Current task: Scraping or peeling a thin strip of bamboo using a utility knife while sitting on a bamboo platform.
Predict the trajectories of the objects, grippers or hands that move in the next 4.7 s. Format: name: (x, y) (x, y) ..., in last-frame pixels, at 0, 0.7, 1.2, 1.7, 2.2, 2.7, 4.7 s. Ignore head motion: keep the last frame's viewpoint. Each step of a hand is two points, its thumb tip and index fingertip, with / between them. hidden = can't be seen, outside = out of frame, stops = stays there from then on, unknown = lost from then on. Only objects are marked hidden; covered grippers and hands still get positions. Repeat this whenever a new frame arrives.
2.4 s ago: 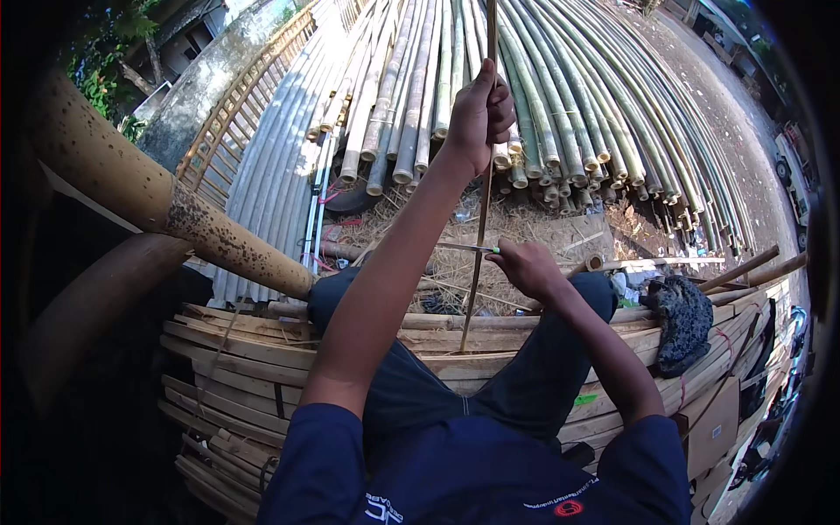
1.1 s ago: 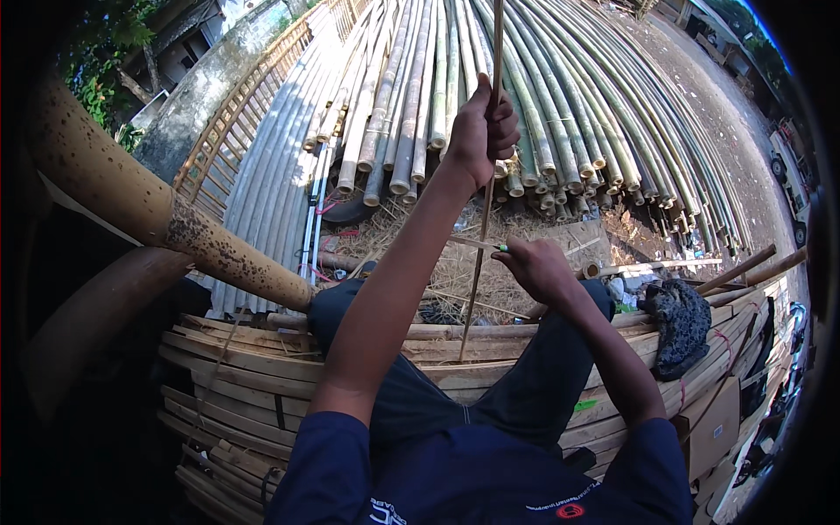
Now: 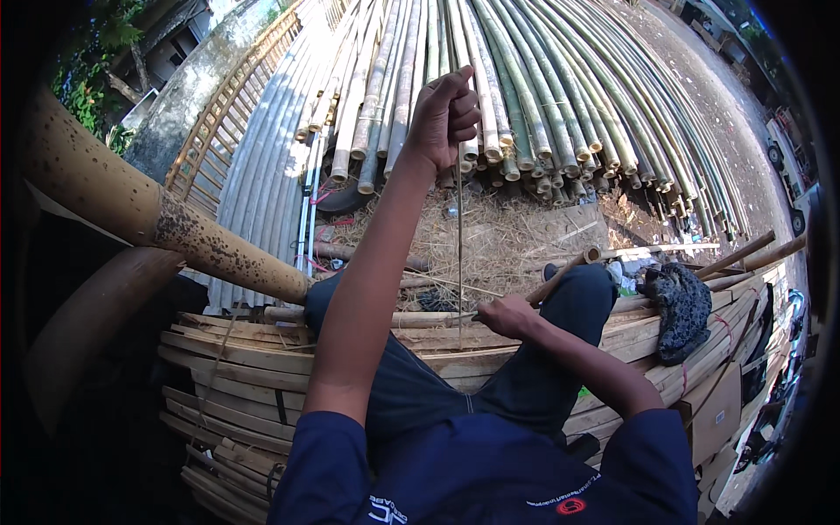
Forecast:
long thin bamboo strip: (459, 173) (441, 166) (443, 166) (456, 172) (462, 166) (462, 167) (470, 185)
knife with green handle: (478, 314) (463, 266) (466, 293) (467, 276) (464, 276) (471, 294) (478, 272)
left hand: (466, 64)/(449, 92) (442, 74)/(421, 99) (436, 74)/(417, 102) (451, 76)/(432, 106) (457, 71)/(442, 101) (470, 68)/(451, 99) (475, 62)/(467, 104)
right hand: (478, 309)/(490, 303) (460, 269)/(477, 264) (466, 297)/(480, 288) (470, 274)/(483, 264) (466, 282)/(481, 275) (471, 296)/(482, 290) (479, 276)/(490, 266)

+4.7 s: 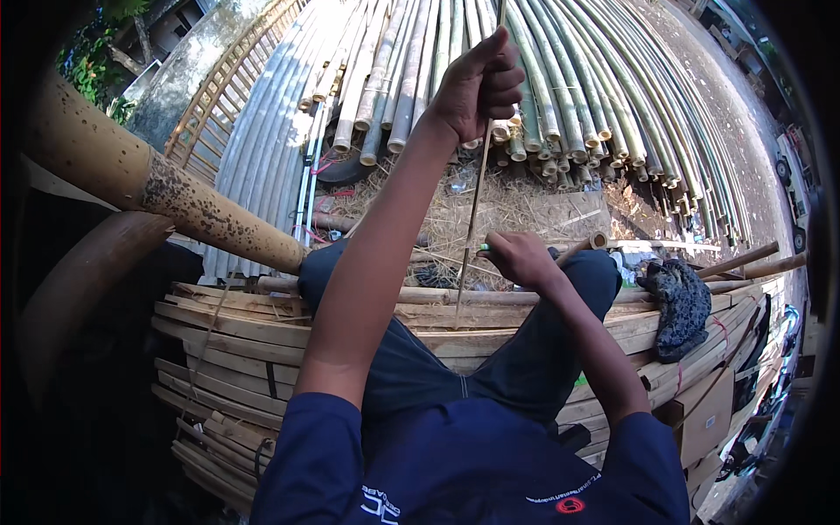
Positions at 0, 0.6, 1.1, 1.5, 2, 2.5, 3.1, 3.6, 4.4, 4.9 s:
long thin bamboo strip: (486, 151) (445, 146) (440, 149) (436, 147) (421, 149) (444, 153) (434, 156) (444, 151) (442, 152) (434, 151)
knife with green handle: (483, 248) (467, 272) (469, 277) (460, 276) (468, 248) (469, 287) (465, 259) (469, 289) (471, 298) (471, 306)
left hand: (500, 24)/(487, 67) (427, 13)/(432, 59) (424, 25)/(427, 71) (437, 32)/(418, 68) (416, 28)/(404, 66) (442, 28)/(428, 67) (424, 29)/(415, 69) (449, 27)/(438, 65) (438, 29)/(425, 66) (432, 26)/(421, 66)
right hand: (484, 251)/(496, 242) (467, 273)/(479, 266) (470, 270)/(480, 263) (466, 270)/(475, 265) (466, 265)/(475, 256) (469, 277)/(478, 271) (469, 269)/(478, 264) (473, 289)/(478, 285) (467, 286)/(475, 282) (472, 310)/(477, 307)

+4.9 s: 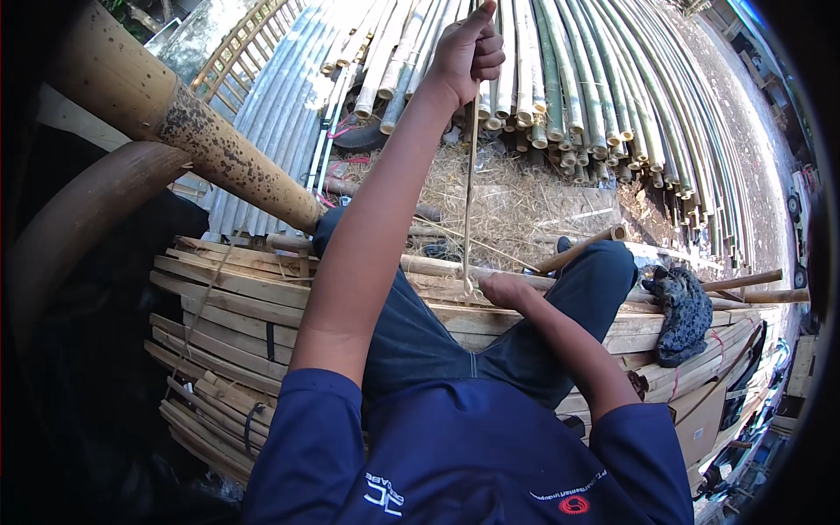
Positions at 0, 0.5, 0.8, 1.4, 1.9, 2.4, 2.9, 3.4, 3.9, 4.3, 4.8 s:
long thin bamboo strip: (475, 118) (481, 101) (476, 116) (472, 114) (462, 107) (469, 106) (479, 103) (465, 101) (464, 102) (462, 96) (436, 82)
knife with green handle: (480, 285) (474, 272) (474, 267) (471, 275) (465, 261) (473, 284) (480, 284) (482, 276) (484, 287) (476, 270) (499, 264)
left hand: outside/(471, 34) outside outside/(471, 17) outside/(466, 16) outside/(460, 15) outside/(454, 17) outside/(468, 20) outside/(440, 17) outside/(434, 19) outside/(423, 14) outside/(411, 17)
right hand: (482, 289)/(487, 287) (473, 275)/(485, 272) (476, 269)/(482, 266) (468, 277)/(479, 276) (474, 268)/(480, 265) (475, 287)/(486, 290) (484, 283)/(489, 279) (482, 280)/(489, 279) (488, 290)/(491, 290) (480, 272)/(485, 271) (500, 269)/(504, 269)

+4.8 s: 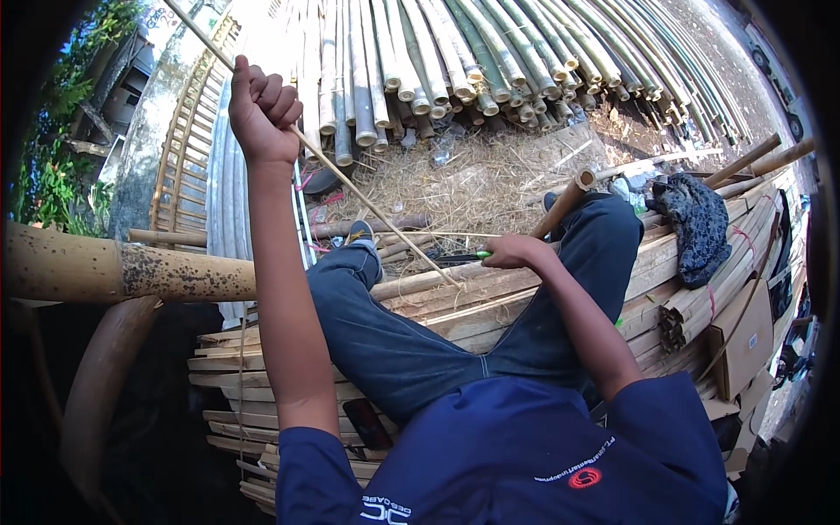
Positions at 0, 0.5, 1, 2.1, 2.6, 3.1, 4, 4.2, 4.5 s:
long thin bamboo strip: (304, 139) (273, 188) (271, 208) (299, 162) (319, 166) (323, 162) (305, 170) (300, 168) (287, 170)
knife with green handle: (482, 255) (450, 279) (446, 281) (446, 273) (455, 258) (462, 266) (462, 267) (475, 282) (461, 275)
left hand: (239, 54)/(251, 96) (175, 129)/(204, 159) (154, 169)/(194, 188) (206, 92)/(230, 128) (231, 57)/(255, 101) (247, 45)/(266, 92) (218, 74)/(240, 115) (210, 90)/(229, 124) (199, 103)/(219, 137)
right hand: (483, 260)/(489, 258) (454, 285)/(460, 286) (445, 282)/(455, 287) (443, 272)/(453, 280) (450, 262)/(461, 270) (454, 260)/(469, 265) (462, 274)/(474, 275) (476, 282)/(482, 282) (466, 276)/(470, 279)

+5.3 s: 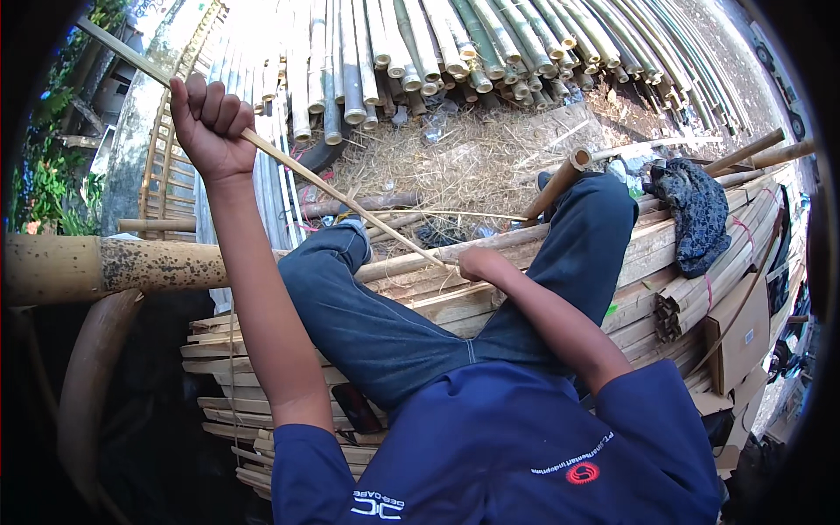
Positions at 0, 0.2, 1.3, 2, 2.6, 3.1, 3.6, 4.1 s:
long thin bamboo strip: (260, 142) (258, 143) (240, 182) (230, 202) (227, 211) (217, 204) (206, 170) (166, 166)
knife with green handle: (458, 266) (459, 266) (451, 267) (459, 265) (453, 269) (458, 255) (422, 199) (450, 184)
left hand: (171, 77)/(192, 111) (170, 79)/(191, 113) (139, 140)/(164, 163) (130, 171)/(158, 192) (131, 182)/(156, 203) (121, 174)/(149, 197) (102, 130)/(139, 156) unknown
right hand: (469, 267)/(470, 267) (471, 268)/(471, 268) (465, 271)/(465, 268) (469, 268)/(467, 265) (467, 277)/(465, 275) (470, 260)/(472, 261) (421, 218)/(430, 204) (443, 203)/(450, 195)

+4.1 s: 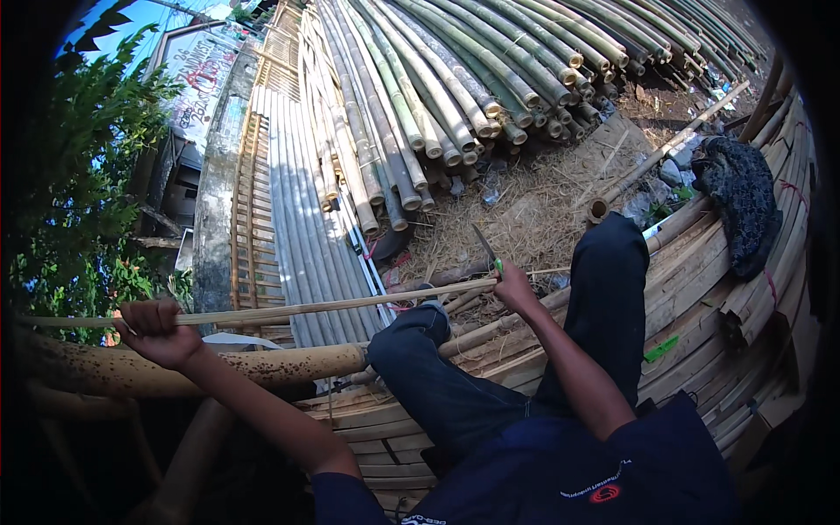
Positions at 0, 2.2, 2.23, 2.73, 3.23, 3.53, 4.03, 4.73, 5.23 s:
long thin bamboo strip: (249, 314) (340, 111) (345, 102) (347, 95) (318, 142) (314, 151) (315, 160) (301, 158) (310, 78)
knife with green handle: (496, 262) (501, 253) (501, 252) (501, 258) (503, 264) (505, 262) (502, 264) (500, 260) (476, 108)
left hand: (114, 314)/(137, 330) (444, 257)/(448, 250) (454, 257)/(458, 251) (477, 259)/(475, 253) (456, 259)/(459, 255) (451, 260)/(454, 256) (454, 258)/(455, 256) (448, 259)/(447, 250) (332, 247)/(322, 234)
right hand: (494, 282)/(498, 272) (481, 264)/(491, 262) (483, 263)/(492, 262) (484, 268)/(489, 265) (488, 277)/(498, 270) (488, 278)/(498, 273) (489, 277)/(497, 270) (484, 272)/(496, 268) (462, 130)/(471, 119)

